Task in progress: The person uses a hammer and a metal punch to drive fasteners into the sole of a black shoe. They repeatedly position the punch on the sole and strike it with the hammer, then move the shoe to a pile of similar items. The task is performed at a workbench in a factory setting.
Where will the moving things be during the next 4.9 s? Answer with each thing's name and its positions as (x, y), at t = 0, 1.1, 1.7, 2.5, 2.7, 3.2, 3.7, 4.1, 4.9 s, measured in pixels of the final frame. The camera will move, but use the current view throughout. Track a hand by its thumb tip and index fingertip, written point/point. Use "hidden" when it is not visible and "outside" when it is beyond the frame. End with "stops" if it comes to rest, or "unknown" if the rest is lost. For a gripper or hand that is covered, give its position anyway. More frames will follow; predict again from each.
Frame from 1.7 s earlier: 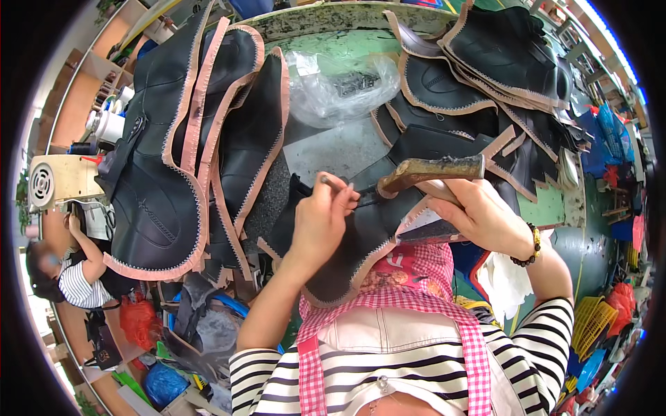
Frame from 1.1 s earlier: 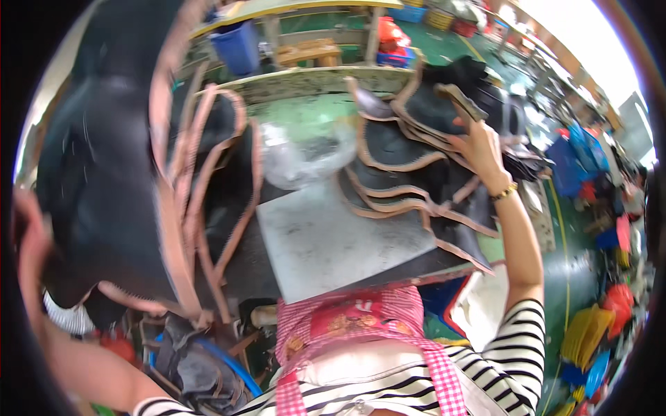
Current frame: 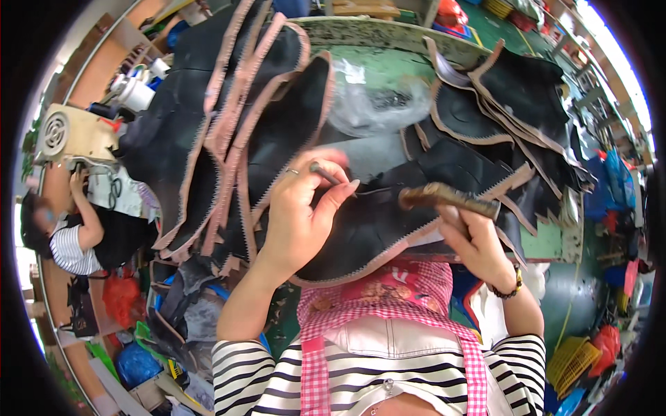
hammer with wooden handle: (447, 203) (476, 191) (519, 139) (426, 196) (427, 196) (442, 172) (514, 130) (518, 118) (523, 131)
thin metal punch: (327, 176) hidden (378, 179) (357, 180) (356, 179) (356, 181) (356, 184) (362, 168) hidden
black shoe upper with tan edging: (380, 220) (402, 204) (402, 204) (402, 204) (402, 204) (402, 204) (402, 204) (424, 196) (162, 126)
black shoe upper with tan edging: (526, 92) (526, 92) (526, 92) (526, 92) (526, 92) (526, 92) (526, 92) (526, 92) (487, 114)
left hand: (347, 184)/(342, 184) (400, 189)/(392, 185) (390, 185)/(387, 185) (372, 185)/(368, 184) (371, 186)/(368, 184) (380, 191)/(374, 186) (371, 191)/(370, 188) (366, 181)/(362, 179) (148, 113)/(139, 124)
right hand: (444, 229)/(436, 204) (461, 202)/(460, 186) (490, 183)/(483, 156) (431, 219)/(440, 208) (431, 220)/(437, 206) (438, 201)/(433, 180) (474, 179)/(471, 155) (501, 152)/(516, 149) (529, 158)/(530, 132)

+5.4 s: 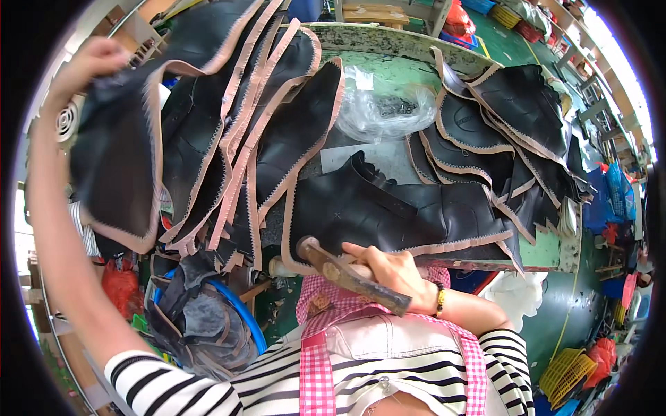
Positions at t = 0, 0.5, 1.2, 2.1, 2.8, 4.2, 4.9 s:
hammer with wooden handle: (352, 277) (455, 212) (456, 222) (483, 193) (443, 219) (460, 199) (509, 100)
thin metal punch: hidden hidden (395, 192) (398, 194) (374, 183) (395, 202) (377, 232)
black shoe upper with tan edging: (140, 120) (179, 102) stops
black shoe upper with tan edging: (385, 216) (404, 226) (417, 226) (417, 226) (417, 226) (417, 226) (397, 248)
left hand: (123, 59)/(118, 65) (381, 209)/(384, 200) (410, 202)/(405, 202) (410, 203)/(407, 201) (392, 195)/(387, 192) (400, 207)/(397, 202) (363, 259)/(358, 248)
right hand: (356, 282)/(353, 244) (446, 239)/(445, 208) (452, 240)/(446, 219) (477, 220)/(484, 215) (444, 238)/(448, 226) (458, 225)/(463, 215) (506, 115)/(514, 118)

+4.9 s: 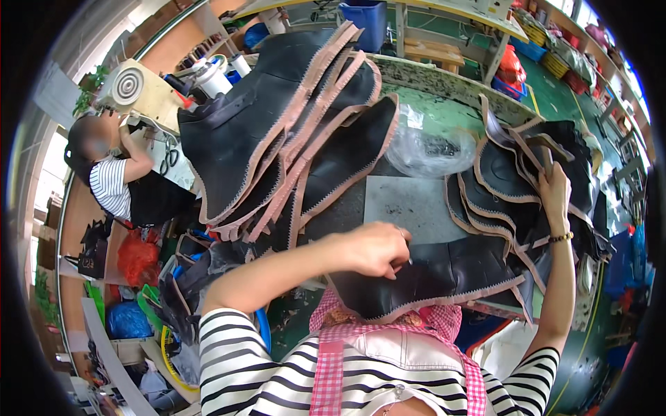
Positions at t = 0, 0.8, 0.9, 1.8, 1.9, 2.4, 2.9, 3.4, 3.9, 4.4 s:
hammer with wooden handle: (547, 154) (373, 304) (368, 301) (458, 253) (458, 253) (472, 236) (480, 229) (468, 241) (449, 248) (459, 239)
thin metal punch: (407, 257) (176, 56) (193, 51) (407, 219) (406, 220) (406, 219) (408, 221) (389, 209) (390, 221) (390, 216)
black shoe upper with tan edging: (421, 276) (220, 111) (235, 101) stops
black shoe upper with tan edging: (557, 156) (435, 243) (433, 244) (419, 252) stops
left hand: (389, 279)/(387, 268) (200, 87)/(197, 87) (232, 82)/(230, 82) (418, 229)/(415, 228) (418, 230)/(414, 228) (417, 227)/(414, 227) (419, 231)/(417, 229) (409, 221)/(405, 220) (403, 229)/(399, 228) (403, 226)/(400, 224)
right hand: (543, 169)/(550, 173) (400, 300)/(403, 276) (392, 298)/(396, 279) (454, 269)/(448, 251) (455, 269)/(450, 251) (464, 257)/(472, 250) (476, 253)/(477, 238) (461, 263)/(463, 247) (451, 269)/(450, 256) (456, 261)/(464, 252)

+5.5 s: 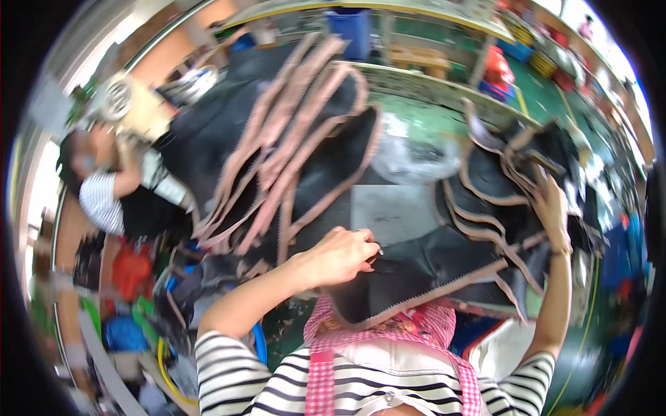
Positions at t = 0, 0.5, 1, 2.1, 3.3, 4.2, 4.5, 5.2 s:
hammer with wooden handle: (541, 170) (578, 174) (338, 296) (444, 243) (483, 211) (430, 243) (439, 236) (437, 228)
thin metal punch: (379, 251) (130, 109) hidden (388, 218) (395, 222) (378, 222) hidden hidden
black shoe upper with tan edging: (406, 272) (188, 190) (212, 102) (278, 136) stops
black shoe upper with tan edging: (546, 154) (540, 162) (408, 249) (410, 240) stops
left hand: (367, 263)/(363, 254) (162, 117)/(149, 118) (170, 85)/(163, 89) (401, 231)/(398, 228) (404, 230)/(403, 227) (388, 230)/(386, 229) (394, 236)/(391, 229) (389, 235)/(387, 232)
right hand: (537, 189)/(544, 184) (568, 198)/(571, 194) (351, 307)/(341, 283) (443, 263)/(439, 246) (465, 246)/(465, 234) (432, 263)/(443, 257) (441, 249)/(444, 229) (441, 253)/(456, 246)

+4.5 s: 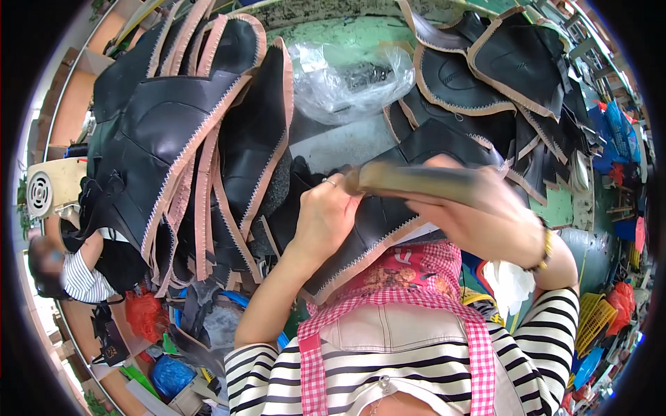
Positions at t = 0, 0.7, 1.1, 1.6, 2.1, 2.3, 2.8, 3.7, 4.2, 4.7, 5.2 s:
hammer with wooden handle: (416, 185) (410, 173) (522, 64) (555, 56) (313, 302) (338, 289) (354, 180) (431, 159) (429, 233) (423, 220) (443, 192)
thin metal punch: hidden hidden hidden (47, 137) (131, 135) (326, 190) (359, 252) (321, 199) (335, 206) (341, 207) (348, 208)
black shoe upper with tan edging: (369, 224) (369, 224) (375, 196) (91, 230) (107, 177) stops
black shoe upper with tan edging: (518, 60) (518, 60) (518, 60) (518, 56) (345, 219) (344, 239) (358, 270) (368, 233) (362, 247) stops
left hand: (360, 188)/(353, 181) (354, 188)/(350, 185) (338, 200)/(333, 191) (64, 160)/(57, 165) (170, 141)/(164, 145) (332, 207)/(326, 204) (357, 281)/(350, 272) (344, 204)/(342, 203) (359, 212)/(352, 211) (363, 216)/(359, 212) (364, 213)/(359, 211)
right hand: (424, 202)/(420, 173) (425, 204)/(442, 189) (517, 102)/(530, 79) (555, 84)/(554, 83) (342, 283)/(342, 270) (356, 304)/(349, 281) (392, 234)/(373, 183) (437, 188)/(450, 171) (431, 254)/(433, 234) (437, 238)/(430, 218) (444, 231)/(442, 209)

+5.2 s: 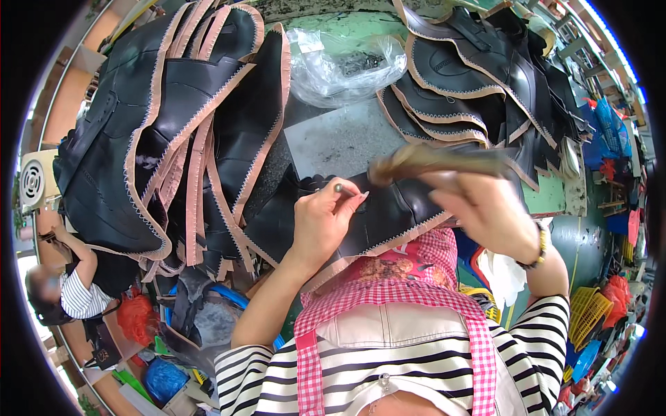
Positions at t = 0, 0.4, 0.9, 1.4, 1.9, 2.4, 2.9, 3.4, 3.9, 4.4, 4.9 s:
hammer with wooden handle: (439, 164) (420, 182) (397, 211) (399, 205) (397, 197) (402, 206) (480, 31) (474, 27) (353, 287) (410, 202) (403, 211)
thin metal punch: (342, 190) (318, 178) (317, 192) (322, 195) (317, 189) (321, 203) (326, 217) (174, 156) (75, 114) (319, 177) (323, 189)
black shoe upper with tan edging: (375, 216) (375, 216) (375, 216) (375, 216) (375, 216) (375, 216) (393, 213) (112, 147) (101, 143) stops
black shoe upper with tan edging: (491, 57) (491, 57) (491, 57) (491, 57) (491, 57) (491, 57) (491, 57) (482, 34) (355, 211) (358, 222) (357, 222)
left hand: (359, 195)/(354, 194) (341, 182)/(336, 182) (336, 196)/(331, 194) (339, 199)/(334, 196) (336, 194)/(333, 194) (340, 206)/(339, 201) (321, 233)/(317, 226) (76, 132)/(70, 137) (70, 128)/(64, 132) (334, 177)/(332, 178) (344, 193)/(339, 192)
right hand: (442, 203)/(439, 182) (424, 211)/(416, 188) (405, 229)/(416, 214) (410, 225)/(414, 209) (408, 219)/(415, 206) (419, 219)/(422, 200) (466, 64)/(487, 54) (490, 51)/(494, 40) (375, 268)/(380, 256) (406, 230)/(396, 212) (405, 226)/(404, 211)

